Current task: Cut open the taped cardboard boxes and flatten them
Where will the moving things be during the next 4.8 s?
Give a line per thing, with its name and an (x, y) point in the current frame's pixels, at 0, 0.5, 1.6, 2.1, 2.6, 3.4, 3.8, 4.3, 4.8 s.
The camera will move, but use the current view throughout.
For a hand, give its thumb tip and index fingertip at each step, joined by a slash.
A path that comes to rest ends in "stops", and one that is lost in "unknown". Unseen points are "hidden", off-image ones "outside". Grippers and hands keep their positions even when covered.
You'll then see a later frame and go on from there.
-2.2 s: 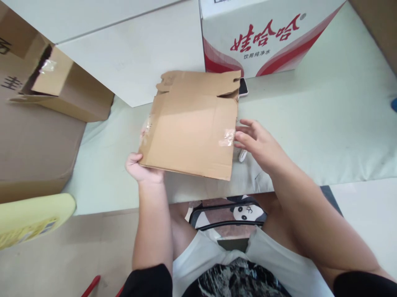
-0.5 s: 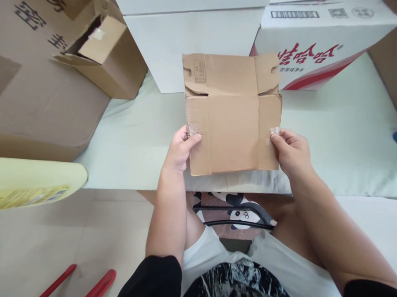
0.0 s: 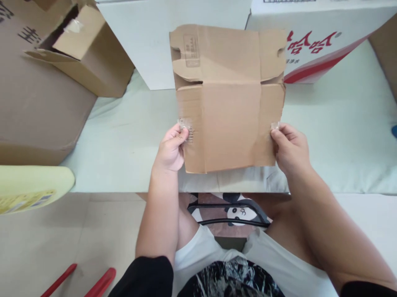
small brown cardboard box: (230, 101) (220, 97) outside (364, 57) stops
small brown cardboard box: (90, 56) (90, 56) (90, 56) (90, 56) (90, 56) (95, 69) (174, 137) (201, 156) (203, 164)
left hand: (192, 125)/(189, 126) (179, 114)/(183, 119) (187, 122)/(192, 124) (173, 118)/(181, 120) (127, 132)/(133, 132) (72, 155)/(84, 157) (82, 140)/(91, 139) (178, 118)/(170, 117) (175, 120)/(159, 124)
right hand: (268, 130)/(268, 132) (300, 121)/(278, 123) outside (373, 70)/(380, 67) (223, 86)/(220, 84) (92, 98)/(78, 88) (206, 168)/(197, 177) (230, 227)/(217, 203) (235, 229)/(229, 196)

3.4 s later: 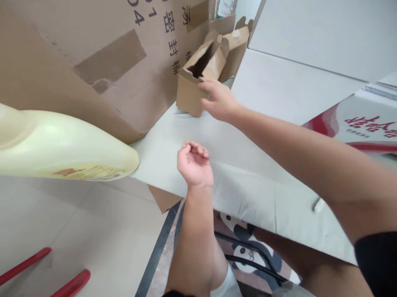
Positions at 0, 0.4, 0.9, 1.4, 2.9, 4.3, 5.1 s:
small brown cardboard box: (200, 78) (260, 159) (299, 189) (303, 197) (281, 186) (310, 174) (303, 174)
white utility knife: (319, 205) (319, 205) (319, 205) (319, 205) (319, 205) (319, 205) (323, 188)
left hand: (188, 145)/(191, 150) (209, 138)/(214, 139) (306, 151)/(295, 147) (319, 156)/(285, 150) (277, 156)/(286, 154) unknown
right hand: (205, 102)/(195, 90) (333, 208)/(320, 213) outside/(373, 254) (383, 290)/(356, 246) (365, 211)/(352, 190) (365, 199)/(351, 183) (321, 187)/(315, 182)

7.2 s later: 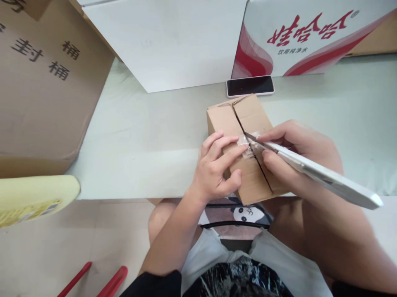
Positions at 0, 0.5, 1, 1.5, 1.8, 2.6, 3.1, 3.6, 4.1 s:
small brown cardboard box: (246, 148) (248, 148) (247, 147) (247, 147) (247, 148) (246, 147) (247, 147) (228, 135) (214, 120)
white utility knife: (316, 171) (335, 172) (342, 171) (341, 168) (344, 164) (341, 166) (347, 172) (367, 149) (258, 145)
left hand: (239, 170)/(246, 148) (239, 170)/(247, 148) (239, 169)/(247, 148) (240, 169)/(247, 148) (238, 169)/(246, 147) (237, 168)/(244, 148) (237, 168)/(245, 147) (210, 153)/(214, 134) (165, 132)/(183, 125)
right hand: (267, 154)/(257, 146) (272, 155)/(264, 153) (275, 156)/(268, 156) (275, 153)/(267, 155) (278, 151)/(273, 157) (278, 154)/(271, 159) (287, 160)/(281, 166) (321, 120)/(325, 116) (260, 141)/(252, 133)

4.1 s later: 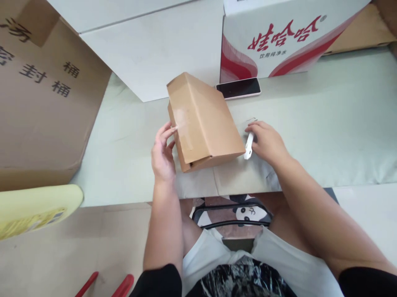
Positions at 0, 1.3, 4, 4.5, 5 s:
small brown cardboard box: (202, 124) (204, 129) (198, 145) (213, 162) (208, 147)
white utility knife: (249, 144) (237, 146) stops
left hand: (157, 137)/(175, 130) (183, 166)/(181, 146) (150, 131)/(151, 135) unknown
right hand: (252, 140)/(243, 132) (257, 132)/(251, 107) (280, 118)/(256, 108) (245, 135)/(238, 129) (289, 114)/(251, 127)

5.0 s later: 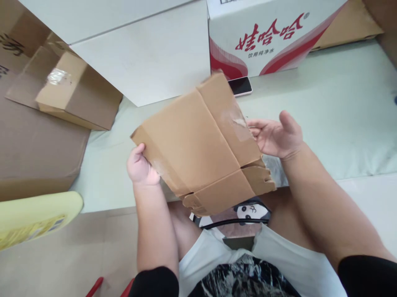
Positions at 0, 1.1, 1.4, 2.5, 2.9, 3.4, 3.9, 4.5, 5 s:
small brown cardboard box: (202, 148) (370, 3) outside hidden hidden (337, 31) stops
small brown cardboard box: (79, 93) (79, 93) (79, 93) (67, 105) (91, 106) (167, 165) (169, 165) (183, 161) (151, 117)
left hand: (143, 144)/(145, 133) (113, 141)/(129, 139) (124, 136)/(138, 136) (69, 171)/(73, 172) (46, 189)/(59, 185) (91, 164)/(102, 153) (101, 154)/(110, 144) (144, 149)/(150, 137) unknown

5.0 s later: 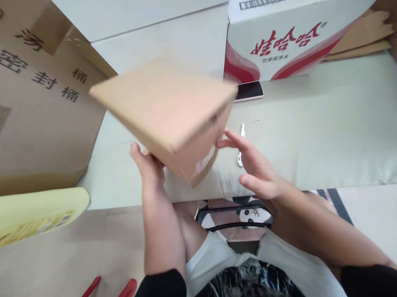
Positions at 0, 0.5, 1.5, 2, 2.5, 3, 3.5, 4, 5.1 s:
small brown cardboard box: (171, 116) (215, 141) (213, 141) (243, 150) (234, 156) (225, 157) stops
white utility knife: (241, 144) (252, 135) (265, 123) (301, 148) (298, 156) (295, 162) (298, 159) (297, 159) (302, 155)
right hand: (237, 181)/(223, 134) (233, 152)/(226, 146) (256, 130)/(254, 118) (260, 128)/(247, 128) unknown

